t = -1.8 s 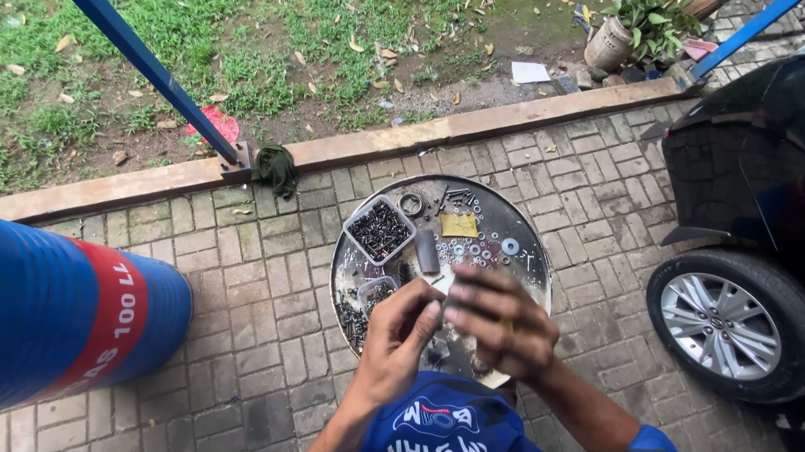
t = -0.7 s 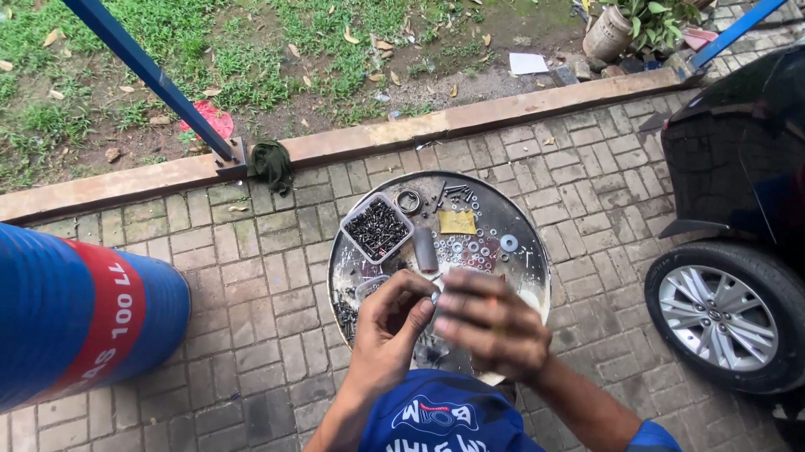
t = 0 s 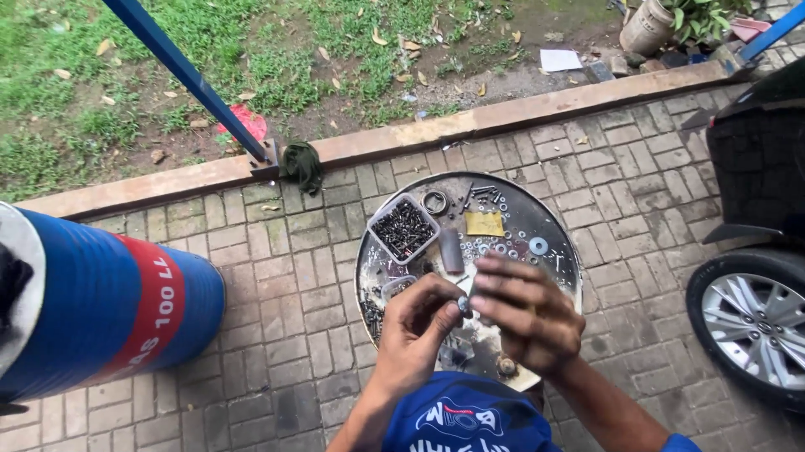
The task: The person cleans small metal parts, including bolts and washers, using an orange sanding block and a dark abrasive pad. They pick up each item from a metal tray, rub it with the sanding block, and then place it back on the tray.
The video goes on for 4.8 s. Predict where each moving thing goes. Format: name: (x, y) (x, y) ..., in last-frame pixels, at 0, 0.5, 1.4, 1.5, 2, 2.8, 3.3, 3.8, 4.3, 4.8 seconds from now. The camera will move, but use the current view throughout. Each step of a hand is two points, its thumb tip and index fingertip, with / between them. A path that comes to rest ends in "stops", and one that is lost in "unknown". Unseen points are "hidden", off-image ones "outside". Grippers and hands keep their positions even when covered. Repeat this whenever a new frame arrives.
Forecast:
small silver metal bolt: (463, 304) (467, 311) (476, 325) (491, 332) (539, 328) (572, 304) (568, 302) (573, 306) (562, 305) (551, 302)
dark grey abrasive pad: hidden (459, 303) (500, 328) (517, 316) (571, 320) (604, 303) (595, 299) (596, 282) hidden hidden
left hand: (461, 304)/(465, 304) (452, 296)/(456, 297) (475, 329)/(480, 332) (489, 335)/(492, 335) (544, 333)/(538, 335) (581, 309)/(570, 308) (572, 305)/(565, 305) (577, 309)/(570, 311) (566, 309)/(567, 312) (553, 305)/(559, 311)
right hand: (487, 317)/(475, 308) (473, 337)/(450, 321) (521, 361)/(490, 349) (534, 346)/(511, 338) (588, 344)/(567, 344) (630, 323)/(604, 325) (612, 316)/(595, 317) (615, 313)/(597, 311) (605, 337)/(592, 331) (608, 323)/(585, 324)

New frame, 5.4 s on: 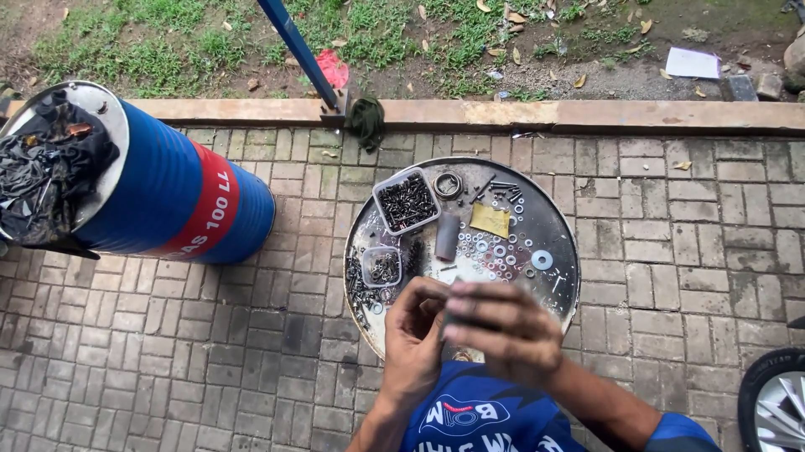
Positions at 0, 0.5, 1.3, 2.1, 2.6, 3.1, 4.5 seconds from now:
small silver metal bolt: (454, 303) (455, 300) hidden hidden (434, 296) (425, 287) (445, 299)
dark grey abrasive pad: hidden (473, 283) hidden (449, 317) hidden hidden (457, 284)
left hand: (452, 307)/(452, 306) (455, 303)/(455, 305) (451, 298)/(457, 300) (445, 299)/(450, 298) (436, 298)/(437, 300) (425, 292)/(423, 289) (442, 306)/(441, 304)
right hand: (476, 336)/(451, 328) (485, 314)/(463, 306) (467, 325)/(450, 320) (460, 336)/(444, 326) (473, 249)/(461, 240) (446, 277)/(442, 269) (471, 318)/(448, 308)

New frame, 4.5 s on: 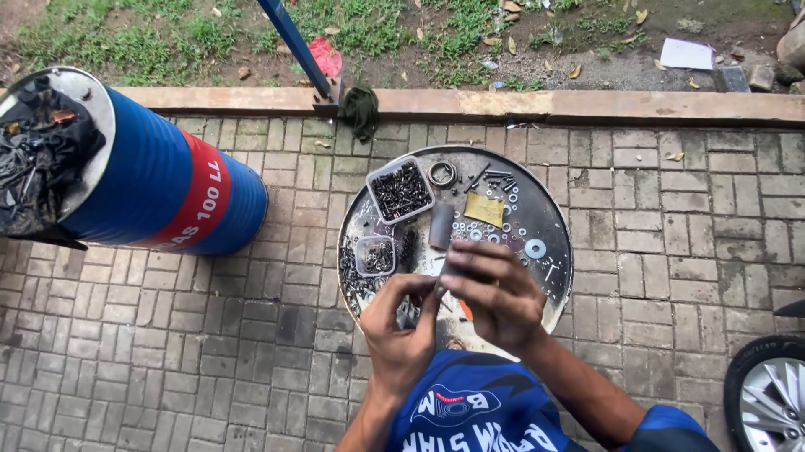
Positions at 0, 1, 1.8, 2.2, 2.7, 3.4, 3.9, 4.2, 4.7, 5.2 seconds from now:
small silver metal bolt: (439, 285) hidden hidden (440, 278) (451, 283) (462, 273) (457, 277) (459, 283) stops
dark grey abrasive pad: (450, 270) hidden hidden (492, 270) (477, 286) (479, 259) (492, 258) (493, 277) (460, 300) (464, 313)
left hand: (436, 293)/(435, 290) (421, 299)/(439, 291) (425, 295)/(441, 287) (425, 284)/(437, 278) (442, 282)/(447, 282) (458, 277)/(460, 275) (451, 278)/(452, 278) (442, 284)/(454, 281) (440, 284)/(455, 281) (444, 287)/(458, 286)
right hand: (465, 303)/(442, 293) (464, 312)/(446, 310) (466, 314)/(444, 308) (491, 269)/(507, 258) (466, 287)/(456, 263) (471, 267)/(488, 250) (482, 262)/(488, 248) (485, 270)/(470, 256) (483, 307)/(460, 296) (481, 313)/(468, 302)

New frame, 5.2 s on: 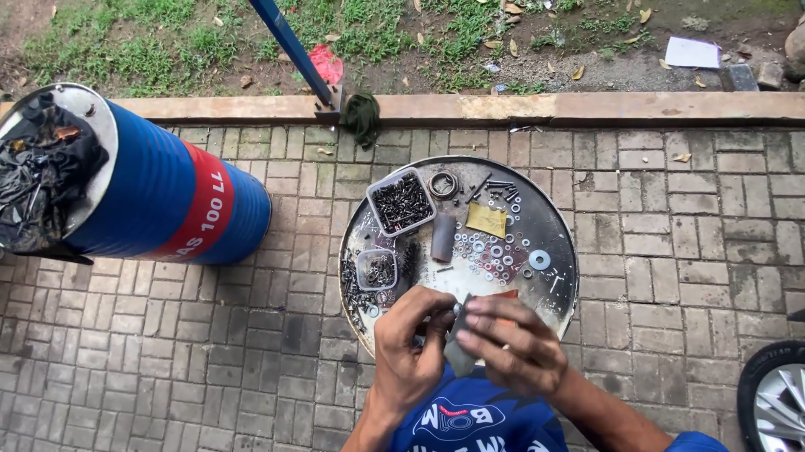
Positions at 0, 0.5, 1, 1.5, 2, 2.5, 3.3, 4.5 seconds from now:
dark grey abrasive pad: (462, 339) (461, 343) (468, 324) (476, 304) (482, 297) (497, 296) (501, 316) (481, 337)
left hand: (440, 311)/(455, 311) (437, 318)/(458, 310) (432, 316)/(455, 308) (430, 313)/(450, 302) (428, 316)/(448, 304) (439, 315)/(458, 315) (457, 309)/(459, 314) (457, 315)/(465, 321)
right hand: (479, 339)/(466, 327) (485, 345)/(467, 329) (480, 336)/(467, 317) (485, 321)/(469, 311) (482, 323)/(474, 307) (499, 312)/(483, 302) (496, 347)/(485, 322) (481, 345)/(470, 328)

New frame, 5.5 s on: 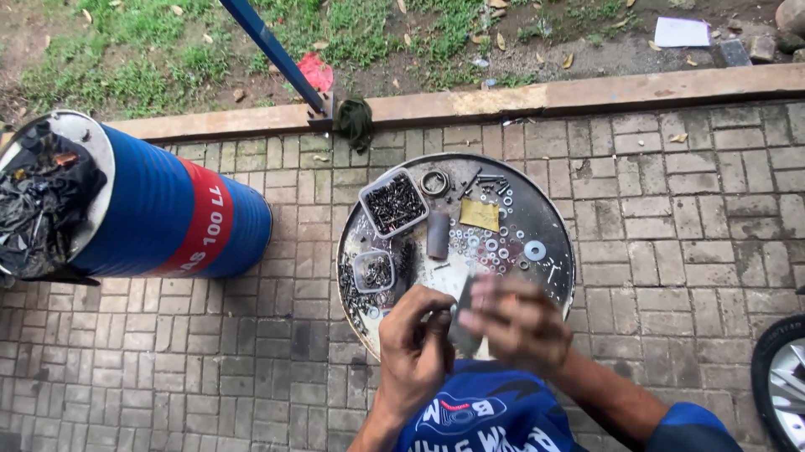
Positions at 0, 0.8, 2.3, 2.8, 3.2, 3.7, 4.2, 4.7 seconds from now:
small silver metal bolt: (453, 309) (447, 312) (428, 297) (389, 295) (392, 293) (427, 308) (443, 327) (433, 317)
dark grey abrasive pad: (467, 316) (453, 347) (457, 260) (428, 297) (428, 297) hidden hidden hidden
orange sandpaper sheet: (463, 307) (463, 307) (463, 307) (467, 316) (446, 295) (390, 339) (334, 385) (315, 389)
left hand: (442, 310)/(455, 316) (439, 310)/(447, 316) (426, 303)/(428, 296) (394, 302)/(394, 298) (393, 303)/(394, 298) (425, 315)/(429, 310) (439, 332)/(438, 325) (427, 320)/(429, 318)
right hand: (477, 340)/(463, 325) (462, 346)/(452, 338) (455, 264)/(457, 248) (477, 313)/(476, 276) (483, 271)/(485, 265) (460, 297)/(444, 305) (483, 319)/(443, 312) (472, 318)/(458, 294)

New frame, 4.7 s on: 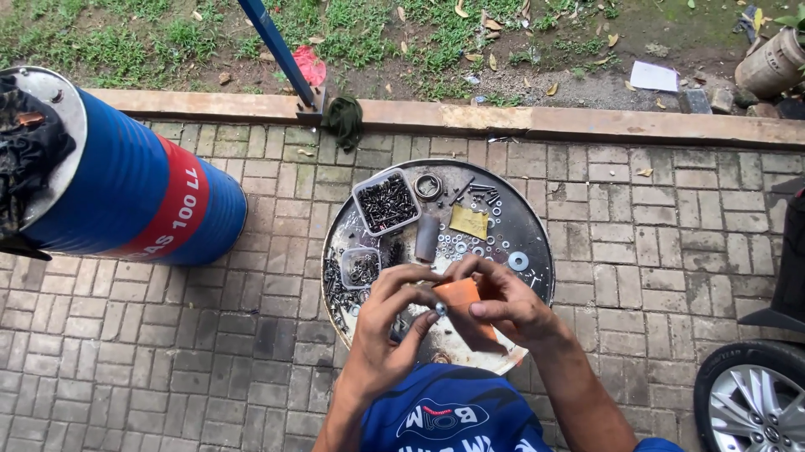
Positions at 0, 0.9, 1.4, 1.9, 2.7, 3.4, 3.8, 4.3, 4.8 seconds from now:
small silver metal bolt: (440, 308) (452, 296) (434, 282) (459, 285) (462, 295) (466, 305) (466, 305) (465, 310) hidden
orange sandpaper sheet: (469, 314) (506, 283) (492, 277) (518, 265) (522, 278) (539, 286) (535, 299) (531, 288) (519, 276)
left hand: (435, 310)/(435, 309) (449, 299)/(454, 298) (434, 287)/(437, 283) (453, 292)/(454, 281) (462, 306)/(470, 305) (462, 307)/(465, 315) (464, 307)/(466, 317) (463, 311)/(460, 334) (459, 307)/(458, 325)
right hand: (475, 312)/(461, 289) (464, 293)/(475, 266) (506, 309)/(498, 244) (474, 278)/(471, 260) (471, 319)/(470, 307) (476, 307)/(478, 301) (490, 311)/(479, 302) (483, 332)/(479, 314) (474, 329)/(474, 315)

